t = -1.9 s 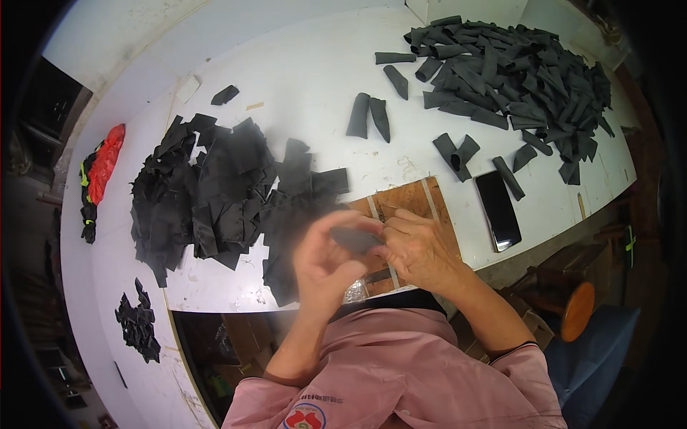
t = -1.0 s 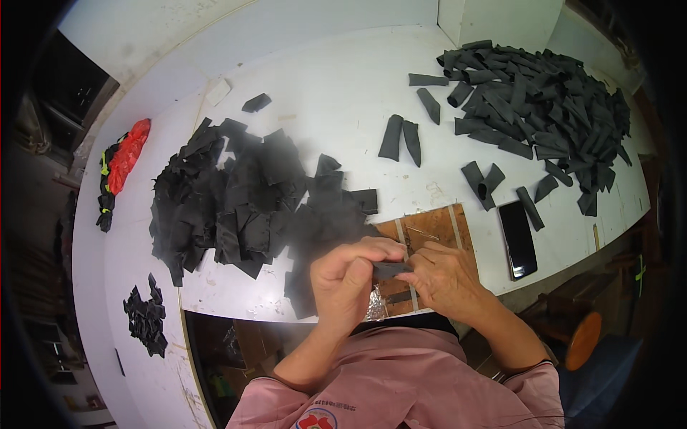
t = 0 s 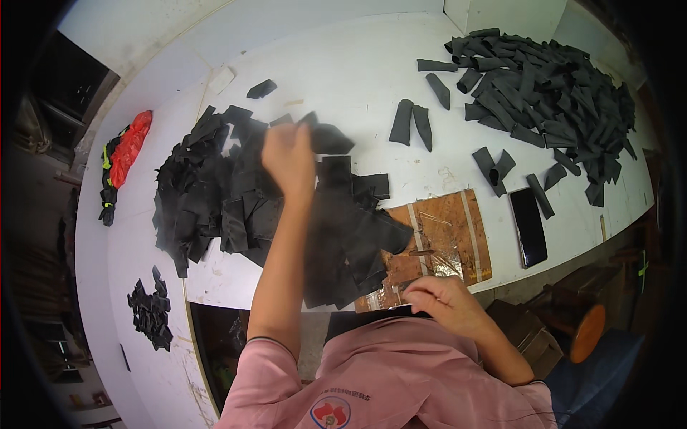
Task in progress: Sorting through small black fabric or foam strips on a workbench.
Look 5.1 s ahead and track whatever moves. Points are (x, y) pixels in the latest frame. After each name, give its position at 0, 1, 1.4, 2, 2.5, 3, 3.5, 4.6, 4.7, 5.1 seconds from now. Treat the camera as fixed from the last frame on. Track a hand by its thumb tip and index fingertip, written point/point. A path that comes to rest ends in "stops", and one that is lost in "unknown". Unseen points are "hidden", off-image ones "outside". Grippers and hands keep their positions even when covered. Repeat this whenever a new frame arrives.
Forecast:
black fabric sleeve: (325, 137) (388, 270) (396, 271) (384, 268) (386, 282) (414, 297) (416, 252) (434, 251) (432, 241) (432, 244)
left hand: (309, 130)/(301, 130) (360, 277)/(356, 268) (388, 285)/(384, 282) (378, 281)/(374, 270) (380, 277)/(379, 264) (409, 293)/(411, 277) (390, 238)/(408, 226) (450, 257)/(449, 242) (441, 249)/(439, 236) (439, 249)/(439, 241)
right hand: (413, 294)/(409, 297) (394, 276)/(407, 277) (401, 279)/(410, 276) (403, 285)/(398, 272) (399, 282)/(399, 288) (421, 283)/(424, 283) (429, 232)/(432, 248) (426, 260)/(432, 254) (424, 254)/(429, 245) (417, 261)/(424, 252)

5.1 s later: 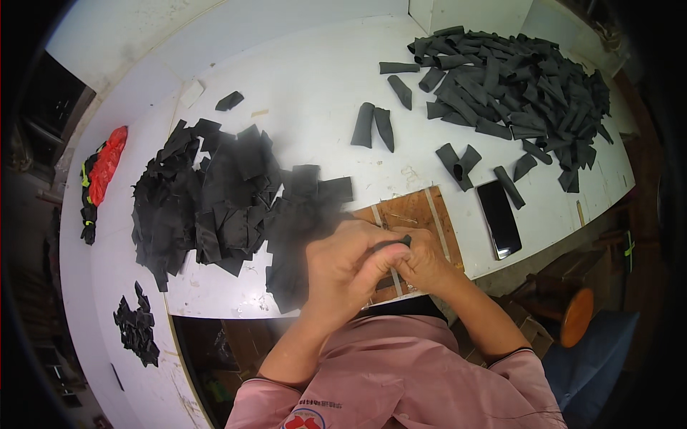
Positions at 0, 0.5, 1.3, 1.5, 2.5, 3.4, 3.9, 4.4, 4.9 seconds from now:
black fabric sleeve: (391, 243) (368, 247) hidden hidden hidden hidden hidden hidden hidden
black fabric sleeve: (305, 180) (305, 180) (314, 180) (291, 169) (349, 282) (347, 274) (370, 300) (379, 253) (341, 244)
left hand: (395, 247)/(394, 239) (336, 243)/(351, 237) (306, 175)/(297, 175) (277, 167)/(271, 167) (332, 295)/(328, 290) (315, 284)/(313, 274) (363, 296)/(354, 280) (352, 253)/(367, 229) (342, 265)/(340, 246)
right hand: (380, 261)/(387, 252) (372, 260)/(393, 256) (414, 240)/(405, 254) (359, 296)/(366, 282) (348, 271)/(344, 283) (344, 305)/(341, 309) (383, 292)/(384, 293) (390, 234)/(391, 250) (373, 263)/(386, 241)

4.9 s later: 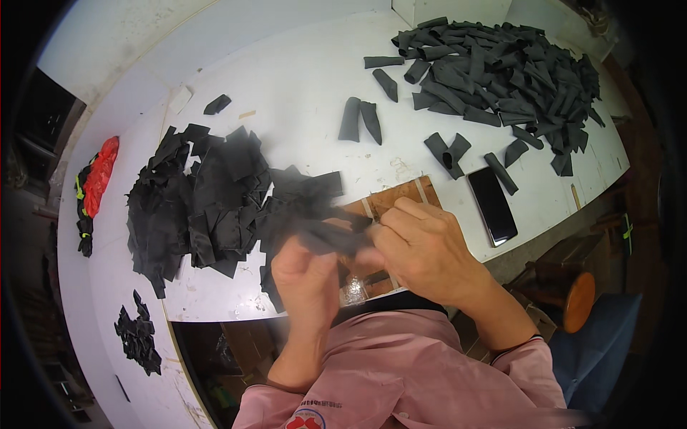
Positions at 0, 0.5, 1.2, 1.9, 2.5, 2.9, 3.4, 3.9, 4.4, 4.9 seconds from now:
black fabric sleeve: (333, 237) (389, 226) (384, 249) (355, 245) hidden hidden hidden hidden hidden hidden
black fabric sleeve: hidden hidden hidden hidden (356, 230) (360, 230) (329, 244) (366, 258) (369, 271) (360, 275)
left hand: (333, 256)/(331, 237) (400, 243)/(397, 230) (376, 250)/(378, 228) (317, 242)/(325, 231) (335, 221)/(336, 214) (349, 225)/(354, 212) (312, 255)/(311, 241) (355, 296)/(358, 298) (351, 276)/(349, 278) (346, 281)/(341, 275)
right hand: (366, 254)/(378, 230) (384, 245)/(387, 240) (384, 251)/(387, 241) (371, 261)/(387, 253) (413, 221)/(406, 236) (382, 278)/(389, 288) (346, 284)/(348, 264) (367, 271)/(377, 269) (383, 288)/(380, 279) (365, 284)/(364, 276)

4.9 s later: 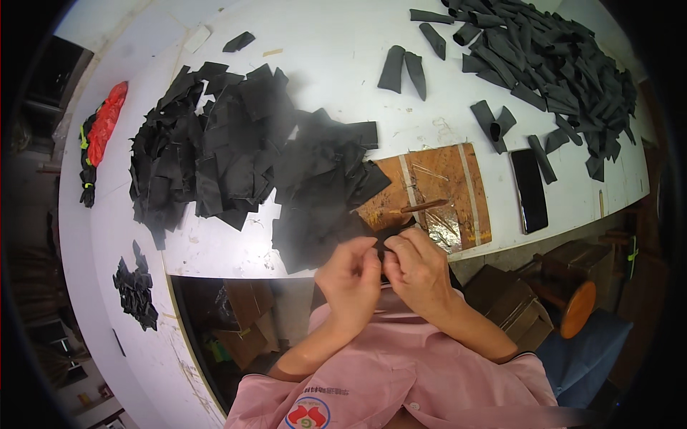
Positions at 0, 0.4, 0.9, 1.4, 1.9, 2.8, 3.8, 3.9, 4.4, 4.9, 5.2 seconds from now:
black fabric sleeve: (386, 242) (380, 259) (405, 276) (441, 283) (393, 195) (393, 202) (440, 201) (429, 201) (429, 218) (403, 206) (419, 211)
left hand: (372, 249)/(368, 241) (374, 252)/(373, 232) (407, 295)/(407, 248) (416, 270)/(409, 243) (367, 180)/(399, 146) (365, 188)/(385, 159) (445, 215)/(445, 199) (435, 213)/(432, 198) (427, 219)/(434, 196) (382, 208)/(392, 189) (415, 213)/(423, 191)
right hand: (391, 254)/(393, 244) (391, 257)/(393, 263) (418, 260)/(415, 265) (465, 226)/(469, 238) (414, 164)/(417, 192) (403, 173)/(411, 196) (423, 222)/(427, 214) (424, 218)/(430, 217) (417, 220)/(421, 209) (408, 220)/(428, 217) (412, 229)/(426, 214)

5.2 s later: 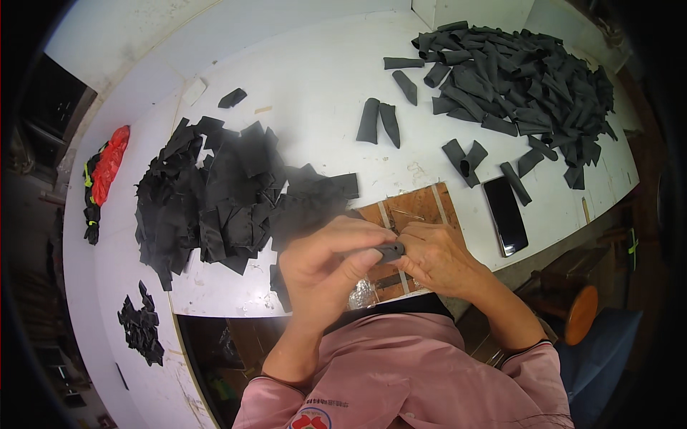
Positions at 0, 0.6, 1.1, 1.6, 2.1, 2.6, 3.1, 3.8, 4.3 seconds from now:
black fabric sleeve: (388, 252) (377, 249) (377, 251) (377, 246) (362, 251) (377, 332) (377, 338) (367, 319) (375, 313)
left hand: (377, 255)/(380, 238) (369, 253)/(370, 239) (373, 257)/(373, 241) (376, 251)/(373, 236) (383, 280)/(325, 250) (361, 333)/(365, 317) (372, 318)/(372, 308) (357, 290)/(357, 290) (368, 295)/(369, 288)
right hand: (387, 267)/(399, 253) (382, 261)/(396, 251) (378, 265)/(393, 254) (382, 256)/(394, 250) (386, 271)/(399, 271) (409, 310)/(406, 289) (391, 309)/(393, 304) (368, 292)/(371, 292) (390, 272)/(389, 274)

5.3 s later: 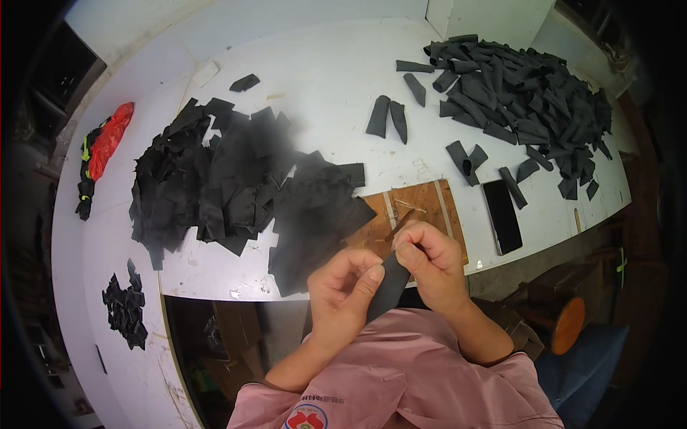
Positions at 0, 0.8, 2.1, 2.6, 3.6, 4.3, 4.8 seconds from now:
black fabric sleeve: (389, 285) (398, 291) (347, 209) (354, 201) (392, 224) (413, 224) (337, 241)
left hand: (379, 268)/(378, 267) (388, 266)/(396, 255) (277, 185)/(269, 172) (280, 177)/(267, 164) (386, 219)/(392, 210) (397, 230)/(404, 219) (287, 165)/(310, 188)
right hand: (397, 249)/(399, 253) (414, 249)/(412, 246) (482, 208)/(456, 216) (453, 216)/(441, 217) (396, 235)/(407, 235) (406, 228)/(416, 208) (356, 268)/(373, 274)

